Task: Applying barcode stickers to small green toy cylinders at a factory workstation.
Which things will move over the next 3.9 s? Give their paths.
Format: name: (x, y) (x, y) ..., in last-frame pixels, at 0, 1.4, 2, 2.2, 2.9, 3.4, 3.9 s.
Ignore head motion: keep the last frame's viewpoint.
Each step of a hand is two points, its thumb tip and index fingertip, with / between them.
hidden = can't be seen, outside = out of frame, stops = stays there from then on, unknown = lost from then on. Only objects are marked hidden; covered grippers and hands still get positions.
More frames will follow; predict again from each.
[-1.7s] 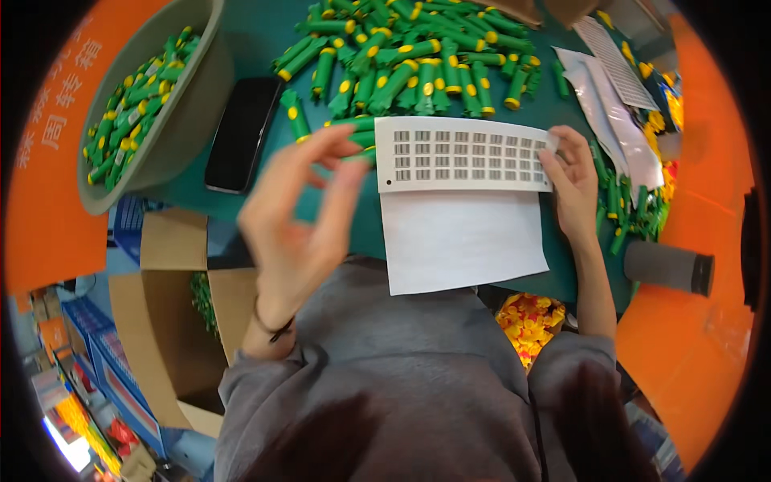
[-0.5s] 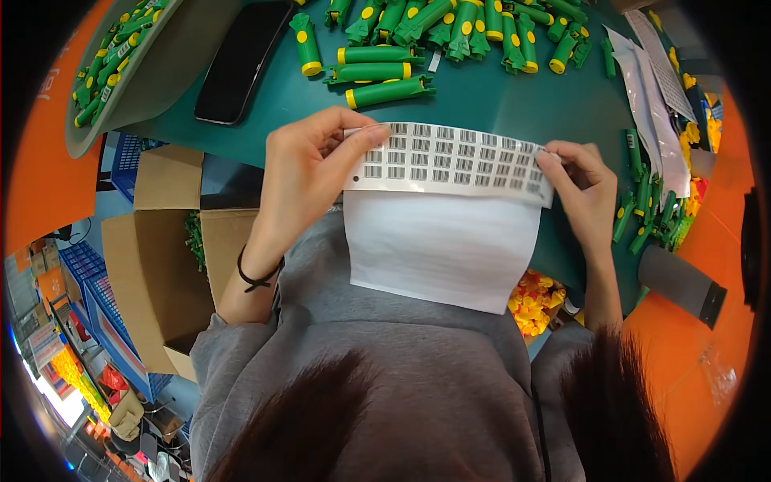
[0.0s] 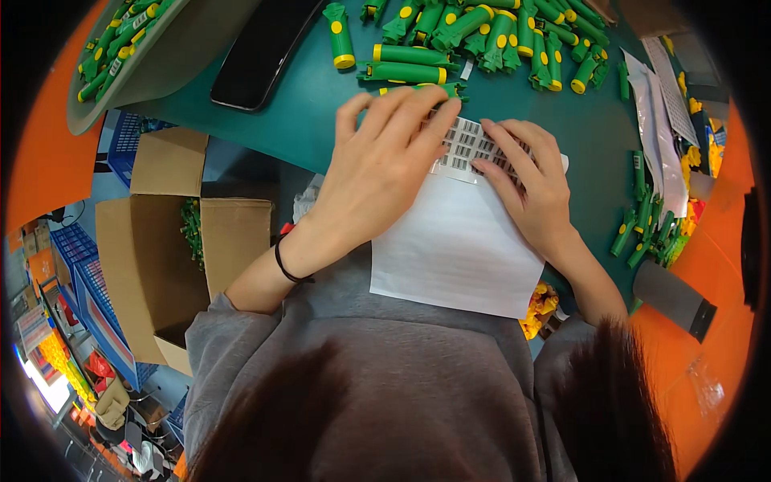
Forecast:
left hand: (430, 151)/(450, 109) (389, 148)/(405, 115) (406, 141)/(418, 114) (404, 143)/(418, 123) (447, 152)/(475, 128) (489, 158)/(514, 132) (508, 164)/(529, 149)
right hand: (483, 165)/(487, 122) (479, 154)/(461, 124) (506, 160)/(499, 133) (501, 156)/(491, 126) (524, 168)/(521, 144) (544, 166)/(551, 143) (548, 168)/(552, 159)

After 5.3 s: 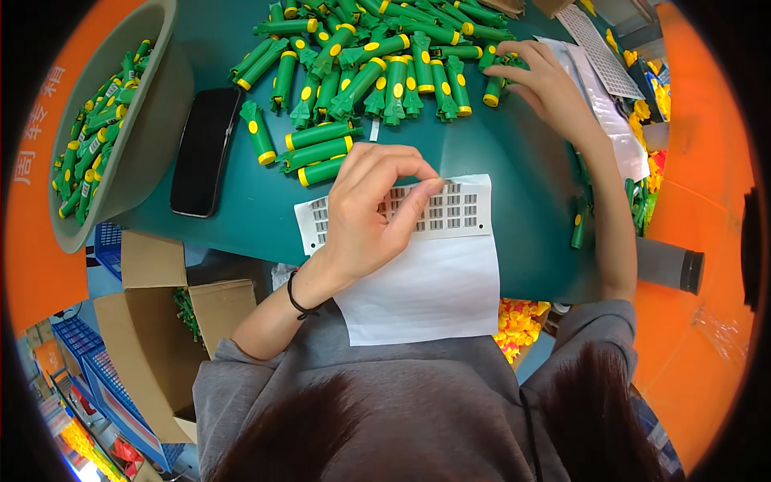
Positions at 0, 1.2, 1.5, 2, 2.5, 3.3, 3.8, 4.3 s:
white barcode sticker sheet: (412, 255) (411, 273) (411, 273) (411, 273) (414, 276) (408, 269) (407, 267) (401, 273)
green toy cylinder with yellow cap: (496, 82) (437, 202) (435, 200) (434, 204) (129, 143) hidden hidden hidden
green toy cylinder with yellow cap: (459, 87) (459, 87) (459, 87) (459, 87) (459, 87) (459, 87) (453, 84) (455, 184)
small barcode sticker: (447, 183) (462, 200) (461, 198) (459, 200) (111, 113) hidden hidden hidden
left hand: (429, 187)/(423, 179) (442, 202)/(438, 191) (438, 200)/(432, 192) (439, 201)/(431, 190) (134, 117)/(145, 96) (439, 212)/(444, 201) (444, 217)/(451, 207) (414, 178)/(405, 167)
right hand: (512, 85)/(490, 69) (460, 217)/(465, 181) (459, 219)/(463, 178) (459, 219)/(461, 180) (498, 207)/(501, 160) (467, 183)/(458, 173) (452, 96)/(464, 93) (477, 188)/(470, 161)

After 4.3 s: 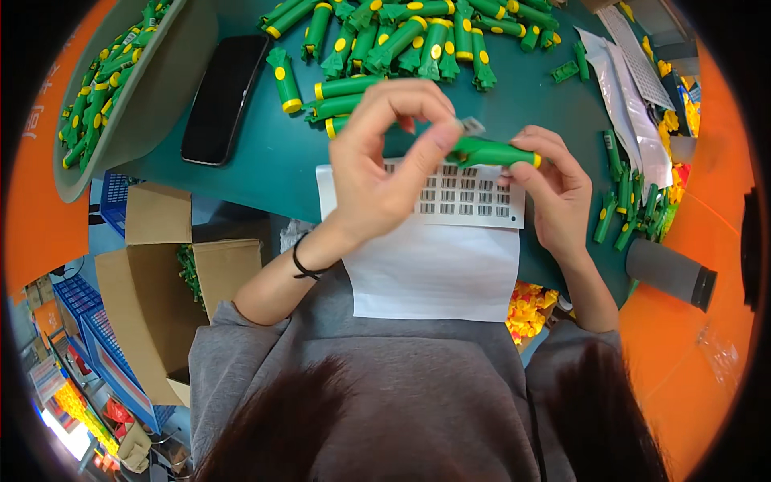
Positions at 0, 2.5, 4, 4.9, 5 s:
green toy cylinder with yellow cap: (482, 59) (482, 59) (480, 163) hidden hidden
left hand: (457, 138)/(449, 124) (457, 177)/(460, 164) (480, 163)/(478, 152) unknown
right hand: (515, 162)/(510, 134) (497, 143)/(490, 131) (497, 184)/(509, 145) (497, 179)/(502, 145) (491, 179)/(494, 159)

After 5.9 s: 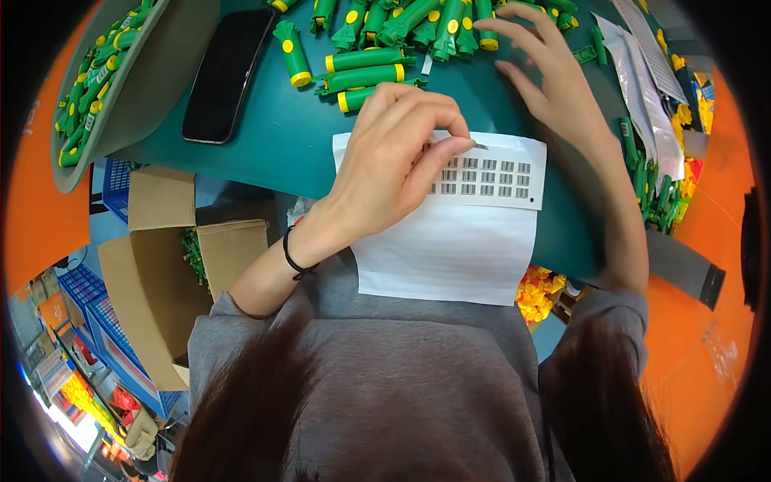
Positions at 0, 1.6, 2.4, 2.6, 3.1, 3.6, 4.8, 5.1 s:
white barcode sticker sheet: (442, 217) (455, 231) (440, 224) (444, 224) (435, 227) (423, 233) (438, 232) (438, 232)
green toy cylinder with yellow cap: (485, 24) (497, 150) hidden hidden hidden hidden hidden hidden
green toy cylinder with yellow cap: (373, 96) (373, 96) (373, 96) (373, 96) (373, 96) (443, 67) (480, 156) (478, 161)
small barcode sticker: (478, 146) (521, 157) hidden hidden hidden hidden hidden hidden
small barcode sticker: hidden hidden hidden hidden (456, 167) (449, 147) (507, 162) (500, 163)
left hand: (455, 148)/(455, 135) (516, 154)/(510, 140) unknown
right hand: (503, 69)/(488, 31) (508, 174)/(520, 132) (504, 164)/(506, 150) (506, 150)/(501, 145) (475, 115)/(470, 93) (449, 89)/(441, 59) (496, 183)/(505, 139) (498, 183)/(507, 131)

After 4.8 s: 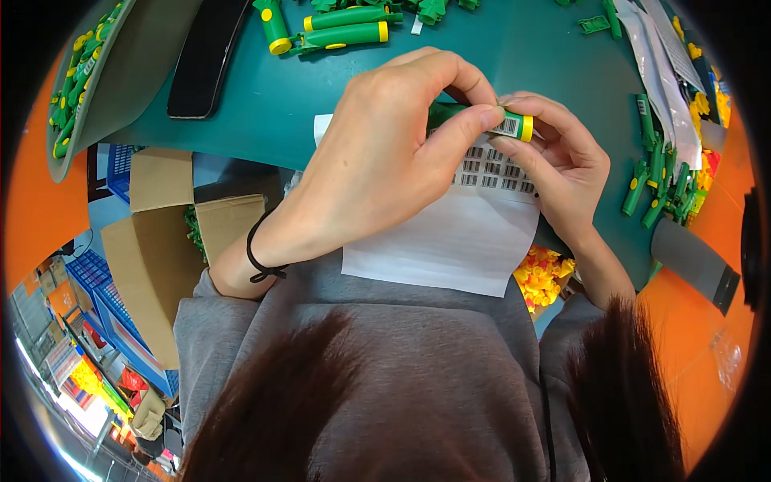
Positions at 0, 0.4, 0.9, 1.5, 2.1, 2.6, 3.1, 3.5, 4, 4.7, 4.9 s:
white barcode sticker sheet: (434, 205) (434, 205) (429, 198) (442, 179) (427, 185) (419, 182) (405, 181) (416, 180) (436, 197) stops
green toy cylinder with yellow cap: (349, 17) (349, 17) (349, 17) (349, 17) (349, 17) (349, 17) (395, 38) (489, 120) (469, 127) (464, 128) (463, 131)
small barcode sticker: hidden hidden hidden hidden hidden (359, 111) (351, 107) (358, 109) (490, 129) stops
left hand: (479, 118)/(472, 107) (497, 133)/(482, 113) unknown
right hand: (498, 151)/(507, 101) (500, 151)/(509, 92) (495, 121)/(496, 116) (495, 86)/(490, 86) (468, 134)/(464, 99) (433, 95)/(425, 67) (369, 44)/(349, 9) (494, 135)/(483, 95) (479, 154)/(485, 104) stops

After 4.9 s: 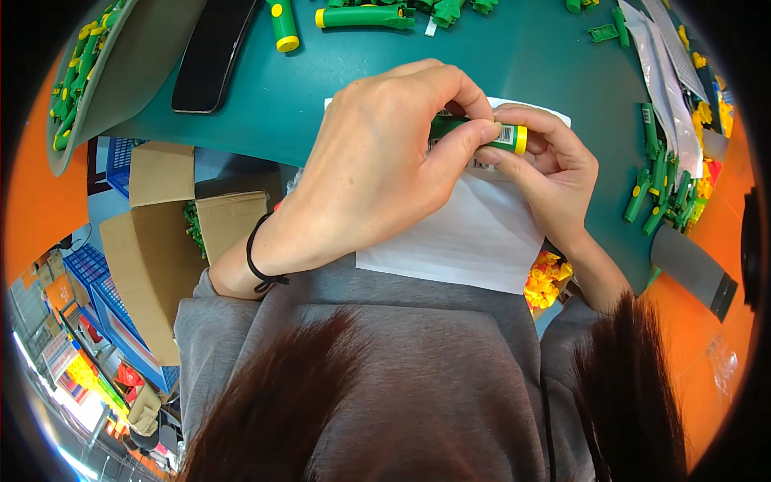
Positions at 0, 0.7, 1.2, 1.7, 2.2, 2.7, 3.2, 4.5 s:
white barcode sticker sheet: (451, 200) (451, 200) (451, 200) (435, 192) (431, 182) stops
green toy cylinder with yellow cap: (475, 134) (475, 131) (478, 136) (63, 86) hidden hidden hidden hidden
green toy cylinder with yellow cap: (364, 17) (364, 17) (364, 17) (364, 17) (364, 17) (360, 15) (488, 89) (474, 119)
small barcode sticker: hidden hidden hidden (404, 122) (406, 113) (404, 108) (404, 94) (496, 121)
left hand: (472, 129)/(467, 117) (468, 132)/(463, 120) (495, 135)/(476, 112) unknown
right hand: (485, 159)/(492, 108) (485, 158)/(491, 107) (489, 163)/(491, 115) (488, 115)/(488, 108) (489, 106)/(488, 99) (366, 18)/outside (514, 104)/(506, 61) (487, 143)/(492, 94)

